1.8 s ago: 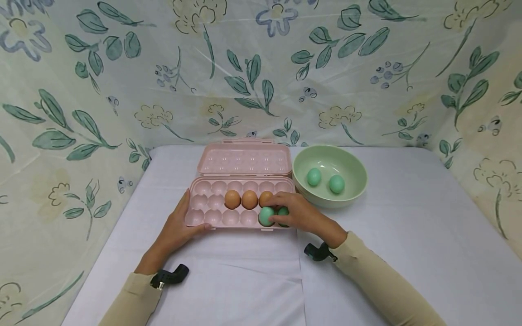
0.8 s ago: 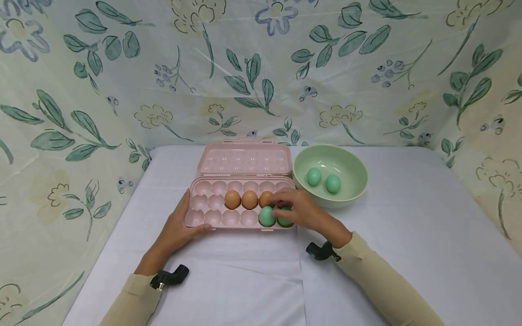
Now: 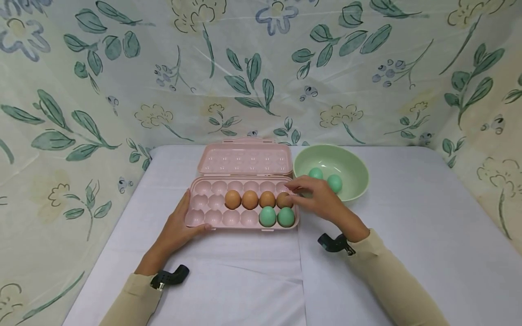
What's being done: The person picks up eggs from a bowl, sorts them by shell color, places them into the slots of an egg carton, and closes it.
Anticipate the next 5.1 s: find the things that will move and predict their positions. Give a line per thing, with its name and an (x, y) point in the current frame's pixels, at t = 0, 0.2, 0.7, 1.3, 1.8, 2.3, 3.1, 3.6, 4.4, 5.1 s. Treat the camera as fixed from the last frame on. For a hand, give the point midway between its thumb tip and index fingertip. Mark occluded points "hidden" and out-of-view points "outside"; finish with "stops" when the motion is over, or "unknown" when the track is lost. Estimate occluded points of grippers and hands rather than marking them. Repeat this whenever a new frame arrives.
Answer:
right hand: (291, 193) (301, 185) (316, 172) (325, 165) (330, 166) (326, 166) (315, 175) (314, 180) (315, 182) (315, 176)

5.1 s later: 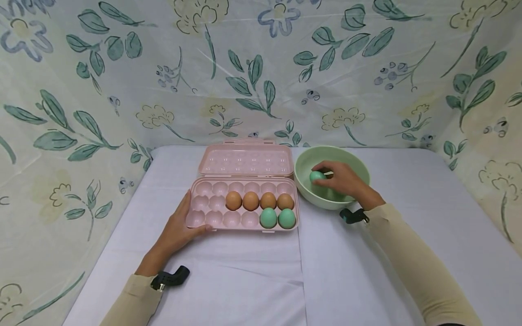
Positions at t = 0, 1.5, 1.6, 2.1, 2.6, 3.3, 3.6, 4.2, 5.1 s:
green egg: (318, 178) (304, 174) (301, 173) (285, 175) (275, 180) (258, 196) (256, 201) (251, 212) (251, 216)
right hand: (316, 178) (305, 171) (302, 171) (286, 171) (276, 176) (259, 192) (257, 198) (250, 208) (252, 213)

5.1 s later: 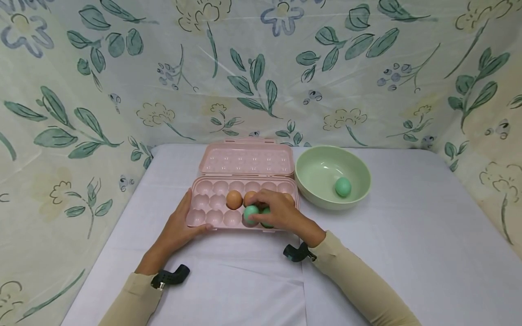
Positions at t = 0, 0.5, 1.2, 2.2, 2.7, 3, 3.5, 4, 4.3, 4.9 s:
right hand: (252, 213) (251, 216) (254, 212) (292, 174) (310, 166) (322, 161) (336, 160) (342, 164) (343, 167) (338, 172)

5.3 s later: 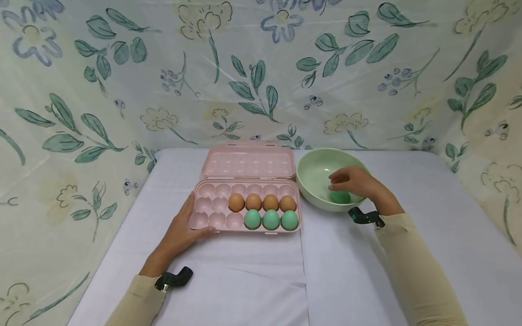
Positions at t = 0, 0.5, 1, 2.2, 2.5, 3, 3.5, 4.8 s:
green egg: (341, 193) (339, 194) (342, 195) (334, 195) (331, 192) (323, 183) (310, 177) (247, 199)
right hand: (334, 183) (331, 193) (335, 194) (332, 194) (330, 189) (323, 180) (314, 172) (248, 195)

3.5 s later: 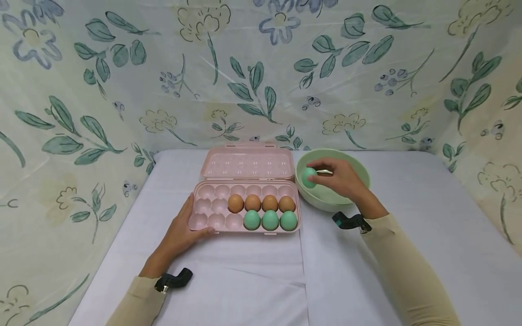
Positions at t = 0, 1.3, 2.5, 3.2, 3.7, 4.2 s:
green egg: (309, 177) (247, 200) (235, 217) stops
right hand: (312, 173) (247, 195) (234, 215) stops

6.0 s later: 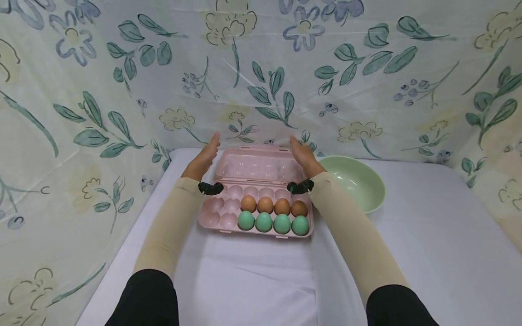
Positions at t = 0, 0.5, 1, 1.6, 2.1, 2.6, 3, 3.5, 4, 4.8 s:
pink egg carton: (259, 193) (259, 192) (259, 191) (260, 184) (257, 183) (258, 182) (257, 184) (255, 190) (252, 203) (253, 206)
left hand: (222, 138) (229, 140) (228, 141) (228, 134) (224, 134) (212, 135) (205, 141) (201, 153) (191, 172) (207, 209)
right hand: (298, 139) (301, 142) (306, 141) (315, 131) (318, 127) (322, 130) (322, 141) (324, 158) (323, 186) (298, 220)

